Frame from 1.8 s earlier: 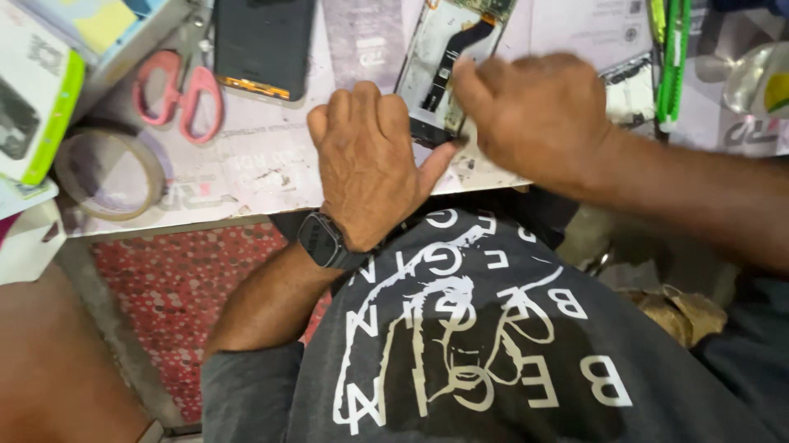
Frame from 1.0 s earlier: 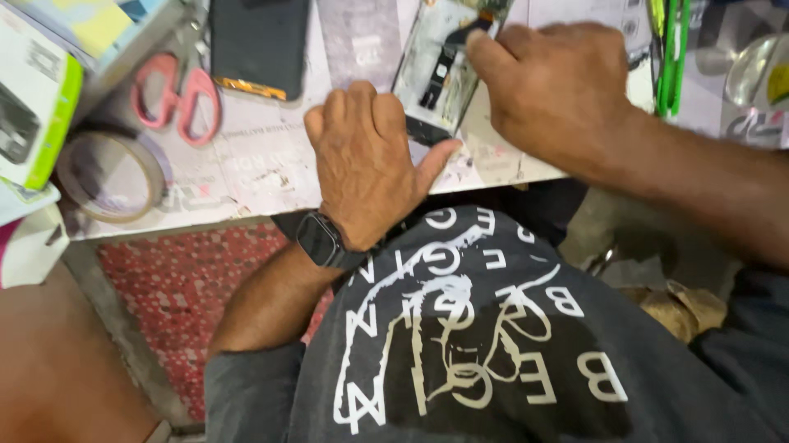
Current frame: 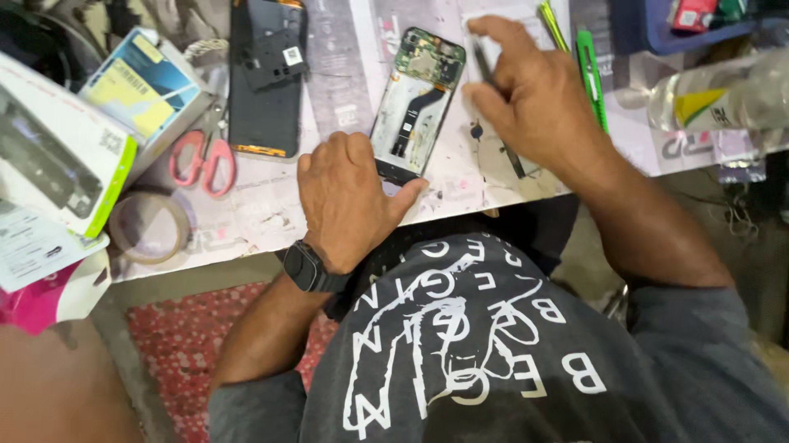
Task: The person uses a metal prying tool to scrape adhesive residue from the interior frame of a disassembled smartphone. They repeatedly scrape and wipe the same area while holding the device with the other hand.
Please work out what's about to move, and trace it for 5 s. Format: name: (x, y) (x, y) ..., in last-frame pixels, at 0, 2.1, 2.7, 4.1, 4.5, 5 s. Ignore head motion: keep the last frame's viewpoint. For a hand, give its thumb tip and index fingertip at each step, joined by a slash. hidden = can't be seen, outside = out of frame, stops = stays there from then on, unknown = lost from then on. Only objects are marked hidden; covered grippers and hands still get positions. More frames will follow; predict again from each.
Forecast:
disassembled smartphone frame: (417, 106) (407, 111) (404, 116) (409, 117) stops
metal tweezers: (482, 62) hidden (406, 110) stops
left hand: (422, 185)/(368, 156) (416, 189)/(358, 132) (415, 188)/(362, 131) (405, 184)/(362, 120) stops

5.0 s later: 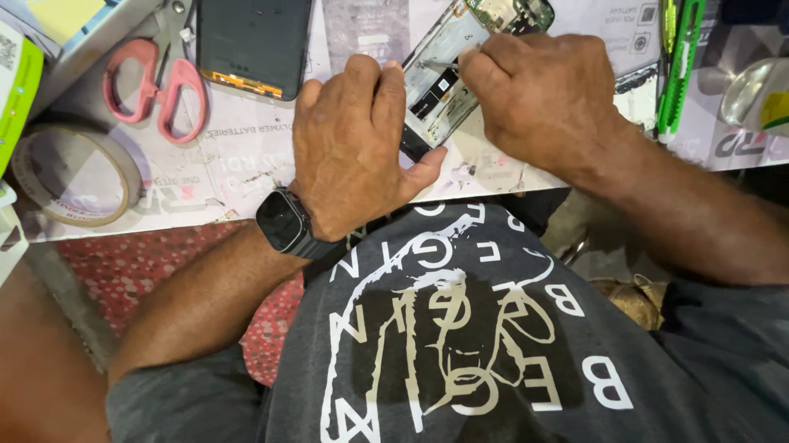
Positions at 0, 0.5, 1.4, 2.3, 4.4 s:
right hand: (489, 83)/(480, 65) (494, 76)/(483, 66) (487, 82)/(483, 73) (489, 87)/(488, 78) (625, 14)/(615, 15)

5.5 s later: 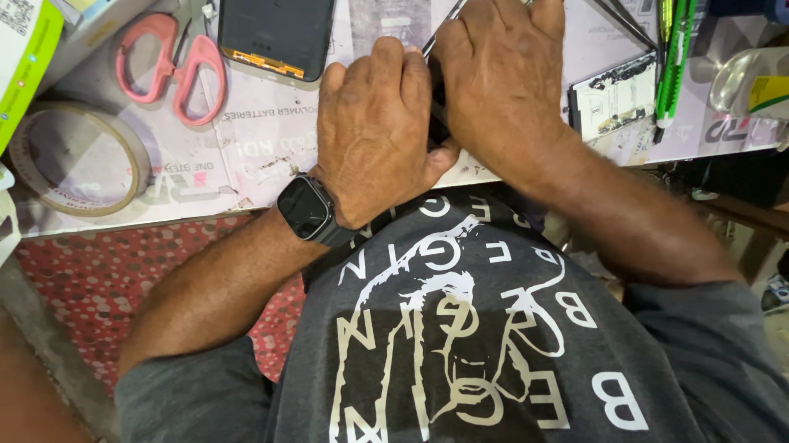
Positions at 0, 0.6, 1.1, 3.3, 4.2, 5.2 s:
disassembled smartphone frame: (459, 43) (447, 62) (477, 45) (464, 56) stops
metal tweezers: (624, 20) (624, 20) hidden hidden (441, 52) (440, 53)
left hand: (450, 146)/(417, 56) (457, 145)/(416, 54) (457, 139)/(415, 54) (439, 145)/(403, 59) (440, 145)/(399, 50) (440, 142)/(399, 53)
right hand: (458, 63)/(456, 55) (455, 61)/(458, 56) (543, 37)/(555, 52) outside/(595, 3) (459, 63)/(459, 52) (476, 70)/(459, 48)

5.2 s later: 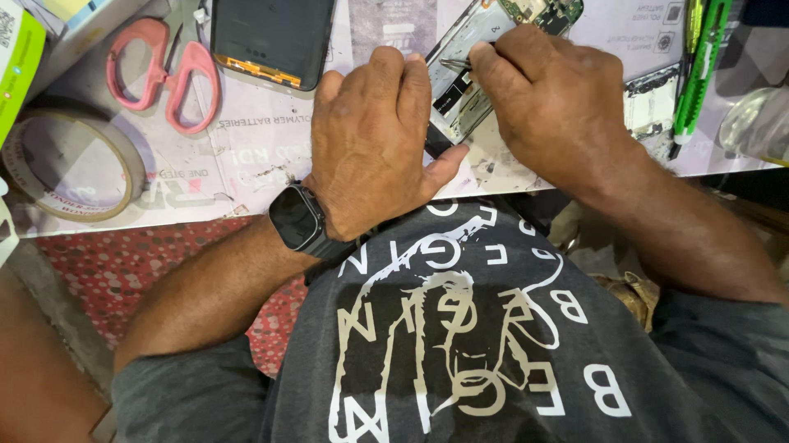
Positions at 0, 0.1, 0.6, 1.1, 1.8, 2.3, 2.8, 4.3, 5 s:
disassembled smartphone frame: (483, 62) (483, 61) (482, 59) (479, 61) (480, 61) (475, 64) (507, 35) (527, 2) (480, 38)
metal tweezers: (461, 63) (460, 64) (459, 71) (464, 73) (457, 74) (475, 98) hidden hidden hidden
left hand: (457, 150)/(417, 59) (457, 152)/(418, 58) (458, 151)/(420, 57) (458, 152)/(417, 59) (457, 150)/(418, 58) (458, 152)/(419, 60) (467, 144)/(429, 64) (483, 120)/(440, 54) (452, 128)/(409, 51)
right hand: (498, 78)/(481, 55) (497, 79)/(480, 59) (491, 82)/(475, 66) (488, 82)/(488, 69) (492, 89)/(483, 77) (451, 82)/(449, 63) (471, 67)/(466, 53) (472, 56)/(485, 18) outside

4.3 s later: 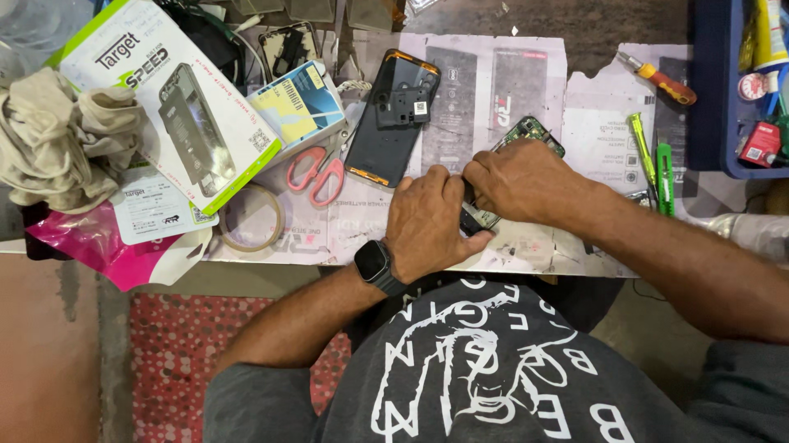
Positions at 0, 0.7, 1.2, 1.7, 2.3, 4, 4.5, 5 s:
disassembled smartphone frame: (508, 170) (483, 188) (483, 189) (477, 191) (466, 200) (473, 193) (488, 191) (486, 188)
metal tweezers: hidden hidden hidden hidden (467, 204) (491, 199) hidden hidden
left hand: (489, 238)/(458, 196) (467, 244)/(438, 193) stops
right hand: (479, 200)/(485, 179) (539, 167)/(547, 171) unknown

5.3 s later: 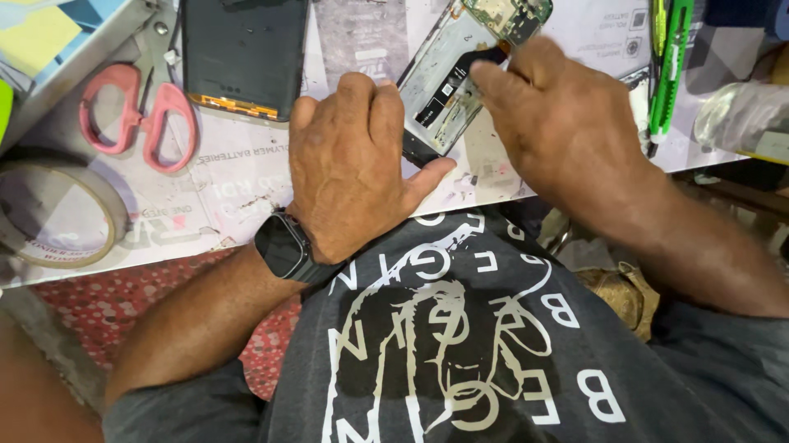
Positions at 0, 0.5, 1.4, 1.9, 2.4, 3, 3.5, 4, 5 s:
metal tweezers: hidden hidden hidden (462, 50) (488, 66) (518, 84) hidden hidden hidden
right hand: (483, 98)/(482, 67) (477, 100)/(464, 75) (490, 95)/(477, 95) (487, 68)/(490, 68) (529, 110)/(518, 86) (545, 112)/(541, 90) (543, 121)/(524, 116) (527, 116)/(525, 114) (521, 124)/(523, 124)

